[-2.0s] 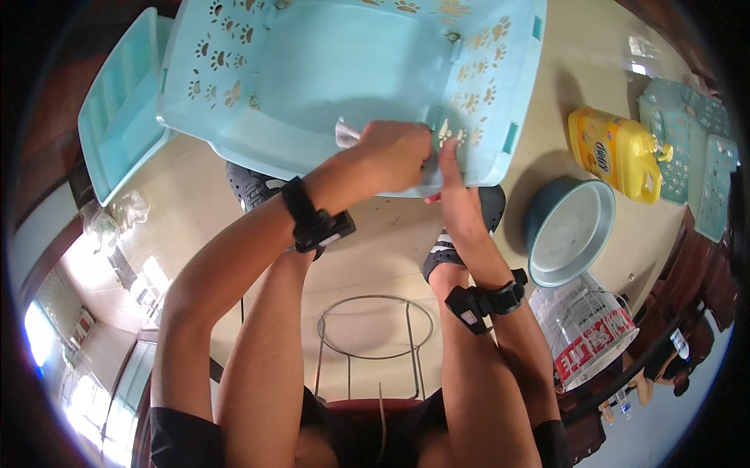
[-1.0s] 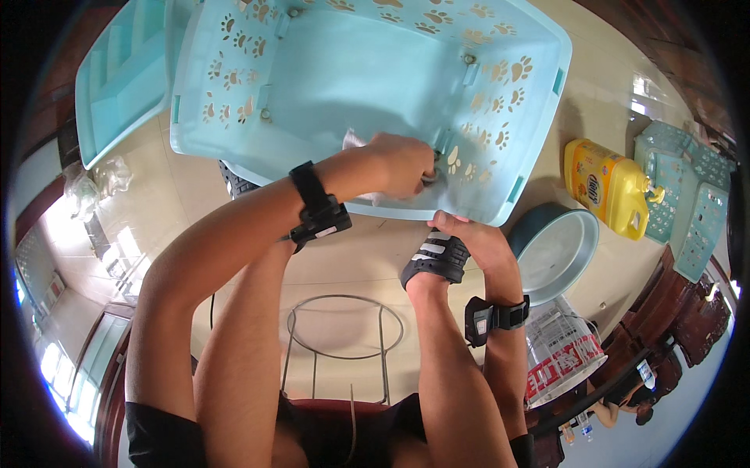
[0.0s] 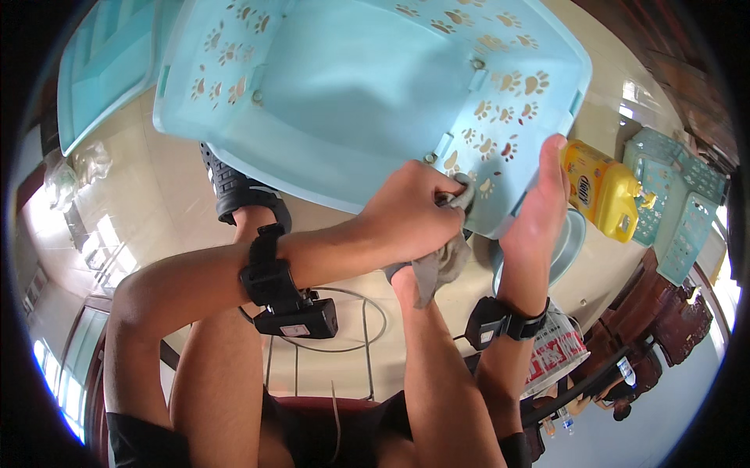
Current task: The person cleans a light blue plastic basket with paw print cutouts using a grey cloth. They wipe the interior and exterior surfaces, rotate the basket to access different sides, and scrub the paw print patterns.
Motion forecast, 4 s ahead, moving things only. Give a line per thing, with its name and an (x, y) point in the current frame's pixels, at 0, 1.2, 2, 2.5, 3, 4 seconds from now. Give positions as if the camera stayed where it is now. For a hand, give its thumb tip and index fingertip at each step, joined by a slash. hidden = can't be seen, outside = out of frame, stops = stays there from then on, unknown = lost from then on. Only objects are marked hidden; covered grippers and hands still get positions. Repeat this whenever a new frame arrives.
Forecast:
light blue paw print basket: (369, 96) hidden (407, 79) stops
grey cloth: (443, 240) (430, 212) (431, 240) (433, 221) (441, 223) (418, 192)
left hand: (450, 215)/(452, 211) (430, 210)/(430, 201) (434, 210)/(420, 211) (440, 201)/(423, 205) (441, 200)/(428, 204) (424, 174)/(428, 166)

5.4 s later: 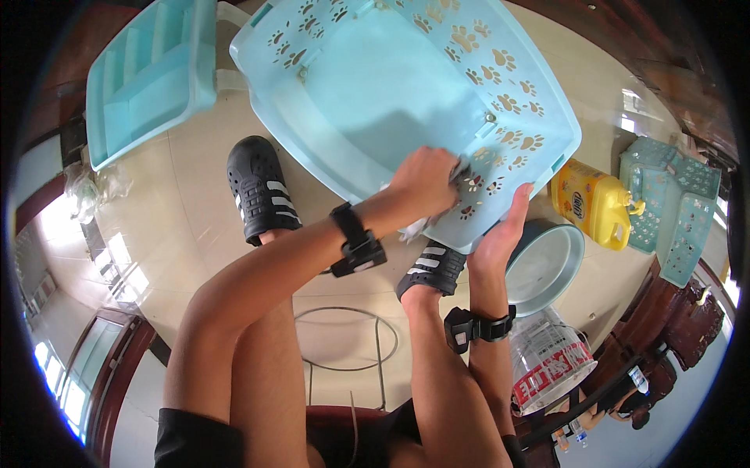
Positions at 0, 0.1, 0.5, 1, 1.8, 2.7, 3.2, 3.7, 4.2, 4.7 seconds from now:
grey cloth: (439, 197) (463, 154) (424, 111) (473, 102) (431, 167) (452, 161) (462, 184) (467, 190) (452, 164) (430, 174)
left hand: (445, 189)/(448, 177) (455, 174)/(457, 158) (417, 116)/(419, 101) (457, 122)/(464, 114) (418, 168)/(421, 169) (448, 164)/(454, 149) (460, 176)/(472, 168) (468, 184)/(474, 177) (449, 134)/(468, 132) (424, 179)/(427, 154)
right hand: (528, 186)/(506, 161) (529, 186)/(507, 162) (530, 187)/(510, 165) (527, 186)/(505, 164) (524, 181)/(499, 160) (558, 167)/(526, 142) (558, 167)/(526, 140) (556, 168)/(525, 140) (551, 167)/(514, 138) (548, 166)/(514, 139)

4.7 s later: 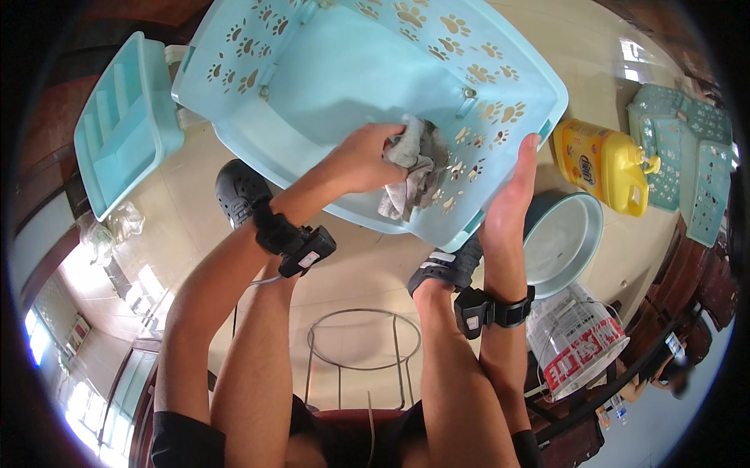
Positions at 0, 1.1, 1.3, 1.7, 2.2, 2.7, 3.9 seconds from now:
grey cloth: (414, 164) (445, 171) (446, 177) (451, 164) (449, 185) (457, 182) (456, 203)
left hand: (406, 171)/(409, 143) (432, 181)/(427, 182) (433, 177)/(439, 174) (438, 169)/(443, 166) (435, 183)/(442, 178) (443, 180)/(454, 172) (452, 200)/(456, 188)
right hand: (537, 133)/(497, 109) (545, 134)/(511, 109) (544, 134)/(512, 109) (545, 132)/(512, 108) (540, 128)/(510, 108) (547, 130)/(510, 104) (547, 134)/(514, 111)

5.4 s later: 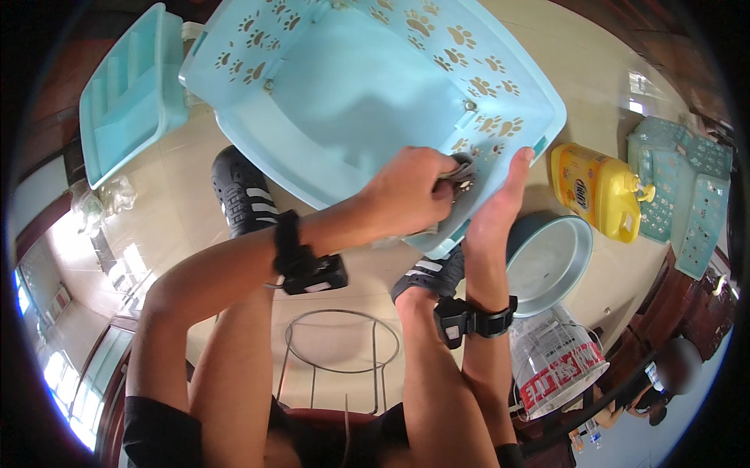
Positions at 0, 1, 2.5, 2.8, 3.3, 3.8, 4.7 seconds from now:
light blue paw print basket: (370, 105) (358, 103) (384, 100) (385, 100) (381, 104) (385, 109) (397, 108)
grey cloth: (457, 181) (459, 159) (472, 157) (475, 160) (486, 138) (495, 132) (519, 143)
left hand: (441, 190)/(445, 190) (444, 175)/(447, 174) (469, 163)/(473, 159) (470, 165)/(474, 164) (482, 161)/(486, 154) (483, 157)/(487, 154) (510, 154)/(511, 152)
right hand: (530, 149)/(495, 122) (527, 158)/(489, 133) (568, 151)/(524, 130) (566, 152)/(518, 131) (571, 152)/(526, 130) (562, 152)/(523, 131) (563, 166)/(534, 148)

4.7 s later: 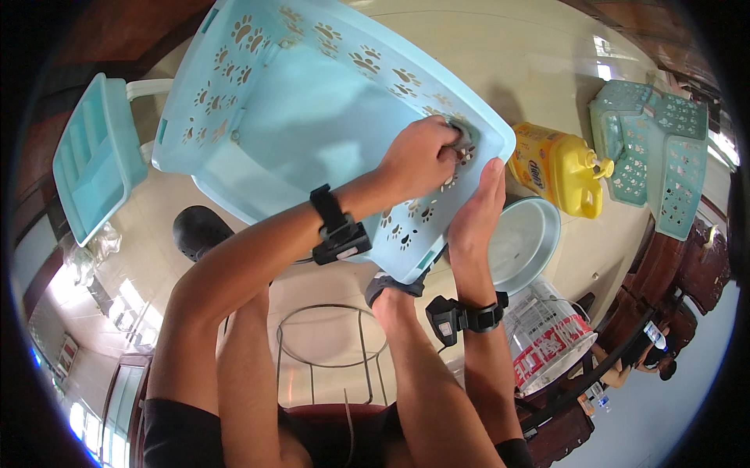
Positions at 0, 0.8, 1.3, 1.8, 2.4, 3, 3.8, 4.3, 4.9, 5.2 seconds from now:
light blue paw print basket: (328, 129) (330, 132) (329, 136) (334, 134) (332, 126) (329, 126) (329, 128) (333, 130) (330, 127) (332, 113)
grey cloth: (459, 138) (462, 137) (461, 137) (453, 144) (464, 138) (462, 136) (489, 147) (472, 163) (464, 148) (424, 178)
left hand: (451, 151)/(453, 148) (450, 150)/(444, 144) (447, 148)/(446, 141) (439, 152)/(437, 144) (447, 154)/(453, 143) (445, 144)/(462, 142) (475, 153)/(493, 142) (465, 162)/(469, 155) (473, 149)/(469, 144) (429, 155)/(450, 165)
right hand: (502, 159)/(474, 142) (502, 156)/(474, 140) (497, 155)/(472, 138) (497, 152)/(472, 136) (499, 154)/(469, 137) (504, 154)/(464, 140) (514, 161)/(467, 142) (515, 161)/(459, 149) (512, 160)/(462, 147) (509, 97)/(472, 100)

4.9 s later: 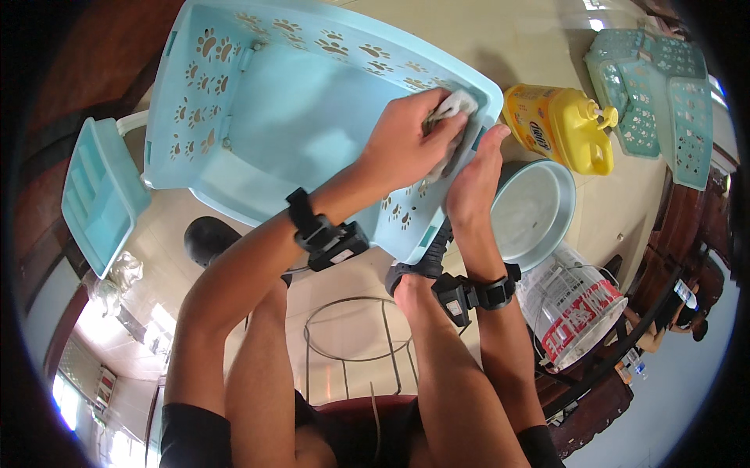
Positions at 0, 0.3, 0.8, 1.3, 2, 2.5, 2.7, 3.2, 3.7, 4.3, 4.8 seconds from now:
light blue paw print basket: (316, 123) (317, 109) (302, 101) (302, 101) (302, 101) (307, 109) (301, 111) (184, 130) (247, 121) (229, 96) (238, 100)
grey cloth: (452, 119) (412, 157) (422, 222) (526, 92) (519, 203) (487, 205) (480, 199) (398, 149) (356, 155) (327, 142) (310, 159)
left hand: (461, 118)/(458, 115) (411, 132)/(437, 138) (397, 213)/(406, 186) (333, 11)/outside outside/(355, 0) (199, 69)/(166, 42) (176, 154)/(160, 130) (264, 208)/(220, 119) (324, 262)/(322, 106) (280, 311)/(221, 141) (311, 340)/(256, 154)
right hand: (505, 124)/(452, 119) (488, 58)/(453, 69) (400, 224)/(389, 175) (535, 60)/(537, 54) (509, 178)/(510, 167) (469, 134)/(481, 154) (467, 131)/(488, 158) (380, 97)/(388, 110) (325, 147)/(333, 133) (291, 136)/(292, 125) (274, 157)/(277, 154)

